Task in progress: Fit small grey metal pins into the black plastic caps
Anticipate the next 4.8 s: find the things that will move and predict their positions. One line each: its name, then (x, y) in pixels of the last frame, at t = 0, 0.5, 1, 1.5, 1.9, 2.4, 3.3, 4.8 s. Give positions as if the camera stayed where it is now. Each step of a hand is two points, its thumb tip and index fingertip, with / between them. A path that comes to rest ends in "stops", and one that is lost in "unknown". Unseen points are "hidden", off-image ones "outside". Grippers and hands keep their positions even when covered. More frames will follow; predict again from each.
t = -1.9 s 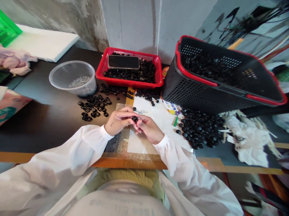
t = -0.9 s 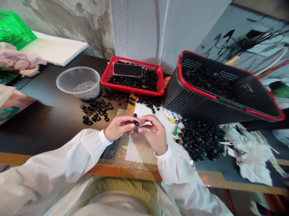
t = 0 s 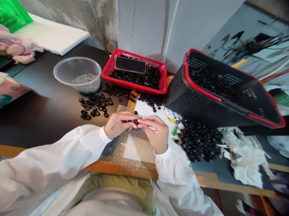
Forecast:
black plastic cap assembly: (136, 122) (137, 120) (136, 121) (137, 123) (138, 122) (146, 119) hidden hidden
small black plastic insert: (135, 113) (135, 113) (135, 113) (135, 113) (135, 113) (135, 113) (135, 113) (145, 114)
left hand: (138, 125)/(141, 120) (138, 123)/(141, 118) (138, 124)/(141, 118) (137, 124)/(141, 119) (137, 123)/(143, 119) (129, 114)/(136, 111) (118, 113)/(122, 109) (130, 125)/(132, 126)
right hand: (139, 123)/(138, 120) (139, 122)/(139, 120) (138, 122)/(140, 119) (136, 125)/(135, 111) (137, 121)/(137, 111) (147, 118)/(143, 117) (174, 120)/(170, 116) (144, 115)/(144, 112)

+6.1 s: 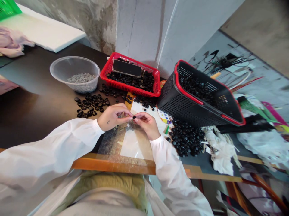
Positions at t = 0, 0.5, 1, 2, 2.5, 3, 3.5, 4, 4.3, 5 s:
round black plastic cap: (120, 115) (121, 112) (121, 111) (130, 112) (132, 117) (133, 117) (133, 119) (133, 118) (133, 120) (138, 120)
left hand: (132, 117)/(132, 116) (132, 115)/(131, 115) (130, 114)/(133, 109) (130, 114)/(130, 110) (131, 118)/(131, 115) (133, 118)/(132, 115) (133, 119)/(130, 120) (133, 118)/(130, 118) (132, 119)/(133, 119) (125, 110)/(130, 111)

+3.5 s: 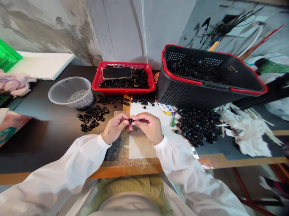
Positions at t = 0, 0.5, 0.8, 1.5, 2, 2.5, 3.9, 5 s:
round black plastic cap: (131, 121) (130, 120) (131, 122) (136, 120) (135, 122) (131, 125) (131, 130) (130, 132)
left hand: (130, 120)/(129, 122) (130, 120)/(129, 121) (130, 121)/(132, 120) (120, 114)/(126, 113) (121, 116)/(127, 119) (132, 129)/(134, 121) (133, 130)/(128, 129) (133, 135)/(128, 133)
right hand: (131, 123)/(133, 120) (133, 122)/(131, 119) (131, 126)/(132, 117) (136, 122)/(132, 118) (135, 124)/(132, 121) (130, 126)/(129, 113) (132, 131)/(132, 137) (131, 134)/(135, 139)

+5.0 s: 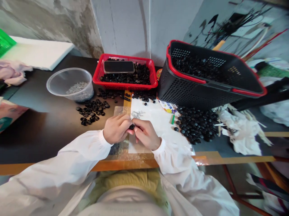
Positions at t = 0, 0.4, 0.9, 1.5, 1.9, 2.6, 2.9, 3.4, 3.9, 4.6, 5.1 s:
round black plastic cap: (132, 127) (133, 127) (134, 123) (133, 123) (134, 123) (132, 123) (132, 123) (132, 123) (132, 127) (133, 137) (132, 130)
left hand: (135, 130)/(130, 128) (133, 127)/(130, 126) (135, 126)/(130, 125) (137, 125)/(130, 124) (136, 127)/(132, 128) (134, 126)/(129, 125) (134, 125)/(130, 128) (134, 126)/(131, 126) (134, 128)/(129, 127) (136, 142)/(131, 141) (133, 135)/(134, 136)
right hand: (133, 129)/(137, 134) (134, 128)/(129, 131) (133, 124)/(130, 127) (136, 116)/(135, 130) (138, 117)/(134, 130) (131, 125)/(132, 127) (131, 126)/(131, 127) (133, 125)/(132, 128) (134, 124)/(133, 129) (135, 139)/(134, 139) (136, 135)/(132, 130)

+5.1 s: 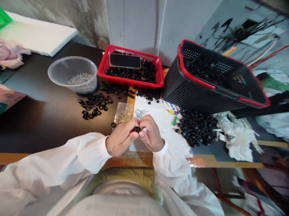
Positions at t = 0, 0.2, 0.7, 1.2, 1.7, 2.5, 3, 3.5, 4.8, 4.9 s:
round black plastic cap: (137, 129) (142, 131) (198, 124) hidden hidden hidden hidden hidden hidden hidden
round black plastic cap: (113, 125) (113, 125) (113, 124) (113, 124) hidden hidden hidden hidden (118, 115) (118, 115)
small black plastic insert: hidden hidden hidden hidden hidden hidden (150, 103) (131, 113) (130, 117) (130, 117)
small grey metal pin: hidden hidden hidden hidden hidden (132, 114) (129, 111) (128, 109) hidden hidden
left hand: (139, 135)/(138, 135) (141, 133)/(142, 135) (104, 117)/(104, 121) (115, 125)/(117, 122) (126, 108)/(129, 105) (133, 116)/(132, 116) (130, 112)/(128, 114) (128, 109)/(128, 110) (131, 115)/(131, 115) (131, 116)/(131, 116)
right hand: (142, 135)/(138, 129) (144, 138)/(134, 127) (200, 124)/(194, 121) (190, 118)/(189, 112) (135, 121)/(136, 120) (133, 114)/(134, 108) (150, 103)/(150, 100) (131, 116)/(134, 102) (129, 121)/(131, 106) (129, 121)/(131, 105)

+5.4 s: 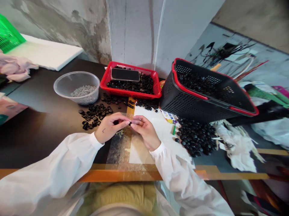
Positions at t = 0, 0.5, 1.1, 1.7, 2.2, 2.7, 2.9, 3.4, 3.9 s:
round black plastic cap: (116, 122) (120, 120) (119, 117) (126, 120) (128, 124) (129, 125) (129, 125) (129, 125) (129, 127)
left hand: (129, 122)/(130, 122) (127, 122)/(127, 115) (125, 117)/(120, 117) (126, 121)/(125, 117) (129, 127)/(127, 121) (128, 128)/(127, 122) (128, 128)/(127, 122) (129, 128)/(128, 122) (129, 129)/(127, 125)
right hand: (131, 126)/(134, 118) (134, 123)/(136, 118) (135, 124)/(138, 116) (133, 124)/(136, 120) (133, 127)/(132, 123) (130, 127)/(132, 125) (130, 127)/(133, 126) (129, 127)/(133, 126) (129, 129)/(134, 128)

